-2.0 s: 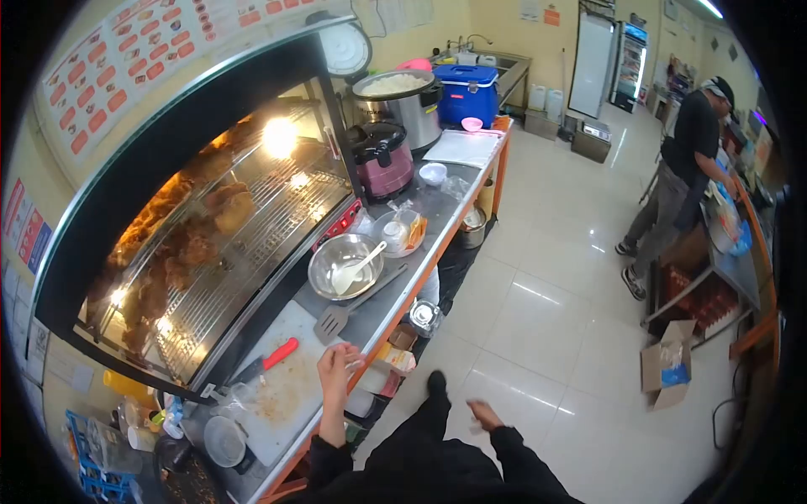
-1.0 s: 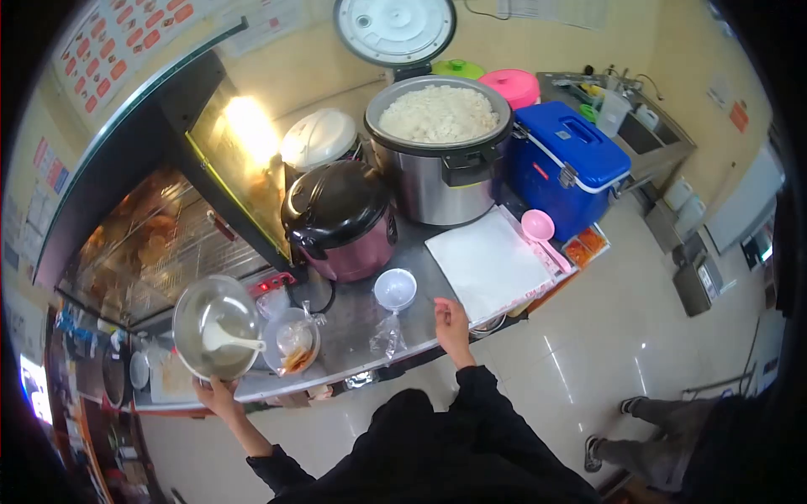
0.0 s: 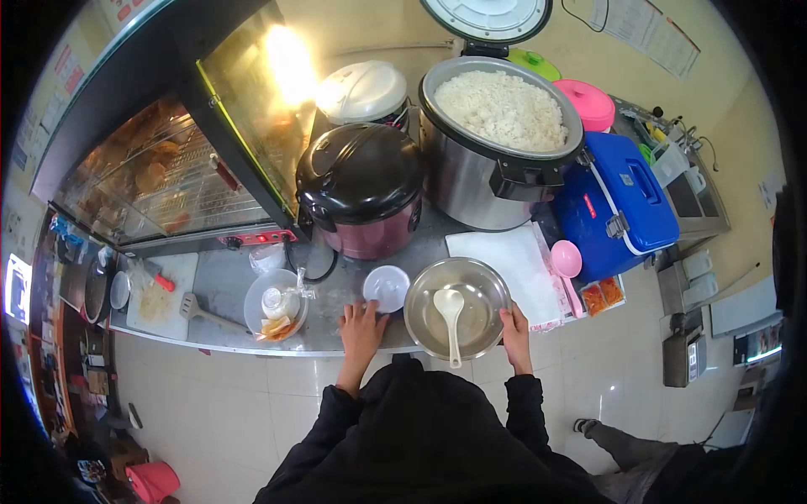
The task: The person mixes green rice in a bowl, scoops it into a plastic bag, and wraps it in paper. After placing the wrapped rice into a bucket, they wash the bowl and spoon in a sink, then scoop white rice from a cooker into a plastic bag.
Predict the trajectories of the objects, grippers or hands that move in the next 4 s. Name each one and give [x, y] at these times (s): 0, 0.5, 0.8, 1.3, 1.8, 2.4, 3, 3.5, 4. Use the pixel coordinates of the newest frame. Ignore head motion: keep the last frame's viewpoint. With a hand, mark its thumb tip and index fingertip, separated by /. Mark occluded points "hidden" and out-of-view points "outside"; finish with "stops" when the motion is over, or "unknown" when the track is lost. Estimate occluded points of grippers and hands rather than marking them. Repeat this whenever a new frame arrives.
stainless steel mixing bowl: [456, 307] [413, 293] stops
white rice paddle: [450, 318] [399, 302] [399, 302] [404, 290] [517, 237] [531, 78] [501, 76] [509, 116] [528, 143]
small white plastic-lined bowl: [386, 289] [341, 286] [340, 286] [340, 286] [340, 286] [313, 316] [328, 274] [376, 239] [419, 124]
crumpled clear plastic bag: [366, 323] [318, 329] [355, 322] [355, 322] [355, 322] [355, 322] hidden hidden hidden
left hand: [383, 316]/[376, 304] [345, 314]/[339, 305] [324, 294]/[321, 287] [401, 319]/[390, 310] [356, 319]/[349, 300] [336, 325]/[314, 334] [342, 314]/[317, 278] [398, 277]/[347, 246] [454, 148]/[389, 101]
right hand: [502, 312]/[498, 305] [484, 295]/[486, 289] [566, 296]/[572, 286] [522, 283]/[514, 281] [530, 246]/[517, 242] [549, 88]/[541, 70] [509, 82]/[494, 68] [516, 119]/[506, 114] [533, 145]/[528, 148]

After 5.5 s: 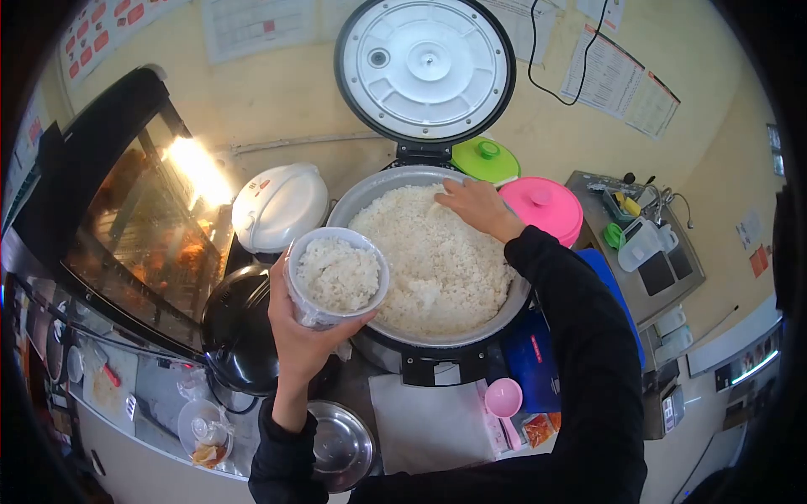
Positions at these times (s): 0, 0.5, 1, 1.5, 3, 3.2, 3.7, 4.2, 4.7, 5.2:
white rice paddle: [441, 204] [478, 249] [438, 193] [434, 240] [369, 231] [374, 274] [452, 252] [444, 250] [457, 251] [435, 241]
small white plastic-lined bowl: [337, 275] [305, 313] [293, 328] [283, 345] [267, 364] [271, 369] [272, 370] [280, 365] [280, 368] [276, 372]
left hand: [368, 318]/[306, 248] [340, 356]/[268, 280] [331, 374]/[257, 297] [319, 391]/[244, 312] [302, 409]/[226, 341] [308, 412]/[227, 344] [305, 413]/[232, 348] [313, 409]/[242, 344] [311, 409]/[240, 347] [310, 413]/[237, 352]
right hand: [459, 203]/[446, 199] [493, 242]/[488, 235] [450, 211]/[444, 193] [444, 237]/[437, 231] [395, 233]/[365, 226] [401, 272]/[373, 271] [487, 252]/[458, 244] [460, 244]/[455, 236] [475, 243]/[470, 234] [443, 271]/[449, 240]

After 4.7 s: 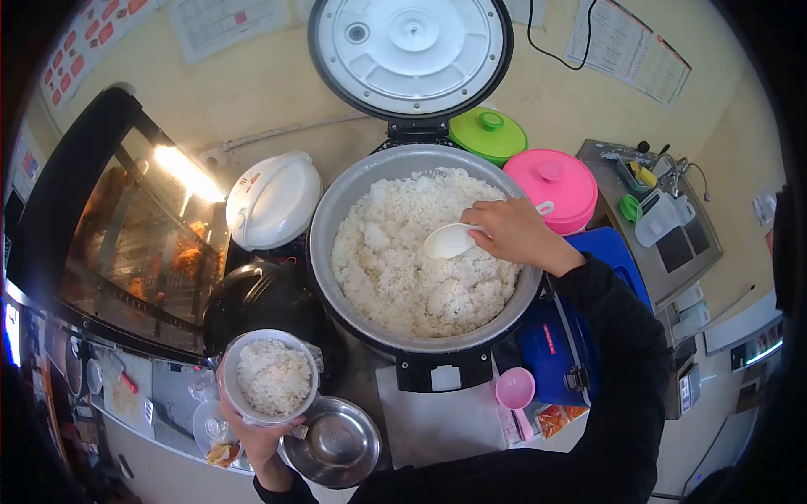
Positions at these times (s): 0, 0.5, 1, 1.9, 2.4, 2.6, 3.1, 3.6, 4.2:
white rice paddle: [456, 238] [433, 227] [425, 227] [413, 229] [637, 238] [705, 378] [604, 386] [696, 366] [443, 241]
small white plastic-lined bowl: [270, 377] [266, 382] [260, 389] [250, 399] [243, 402] [241, 395] [248, 378] [265, 408] [267, 411]
left hand: [301, 419]/[231, 357] [299, 424]/[228, 362] [290, 430]/[221, 373] [279, 439]/[209, 386] [258, 434]/[212, 407] [260, 424]/[214, 403] [279, 419]/[222, 390] [291, 459]/[228, 402] [295, 453]/[231, 400]
right hand: [476, 229]/[470, 219] [443, 260]/[449, 225] [439, 256]/[444, 227] [437, 256]/[435, 216] [602, 293]/[592, 261] [670, 380]/[670, 364] [591, 394]/[593, 394] [677, 382]/[680, 368] [477, 234]/[452, 225]

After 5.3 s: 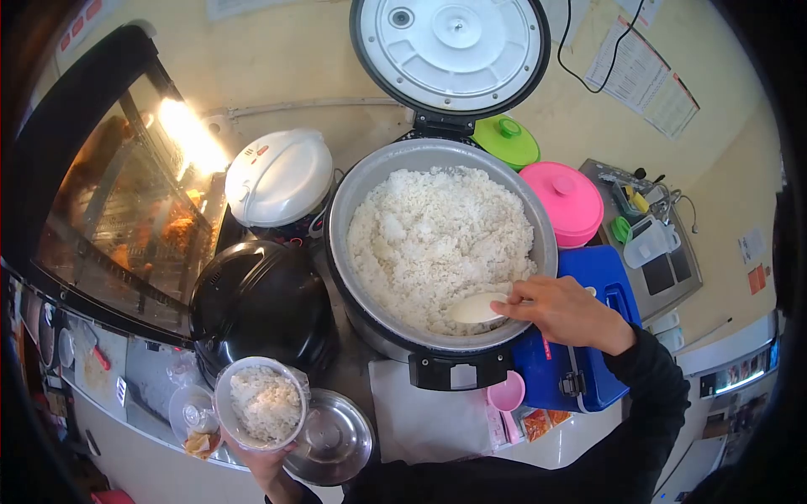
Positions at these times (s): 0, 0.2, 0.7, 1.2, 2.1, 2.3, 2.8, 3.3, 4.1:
white rice paddle: [484, 307] [479, 248] [453, 237] [448, 255] [405, 248] [400, 222] [395, 242] [391, 229] [641, 419]
small white plastic-lined bowl: [261, 403] [260, 403] [263, 396] [260, 405] [264, 398] [261, 394] [256, 400] [248, 406] [246, 383]
left hand: [291, 447]/[221, 396] [292, 449]/[222, 396] [293, 442]/[222, 393] [290, 450]/[218, 398] [295, 442]/[225, 385] [290, 439]/[226, 383] [288, 443]/[221, 390] [280, 449]/[209, 402] [283, 418]/[223, 389]
right hand: [537, 315]/[498, 305] [536, 255]/[503, 242] [493, 234]/[467, 228] [490, 252]/[462, 244] [448, 246]/[421, 237] [442, 228]/[416, 213] [423, 250]/[422, 243] [382, 253]/[413, 229] [640, 417]/[639, 435]

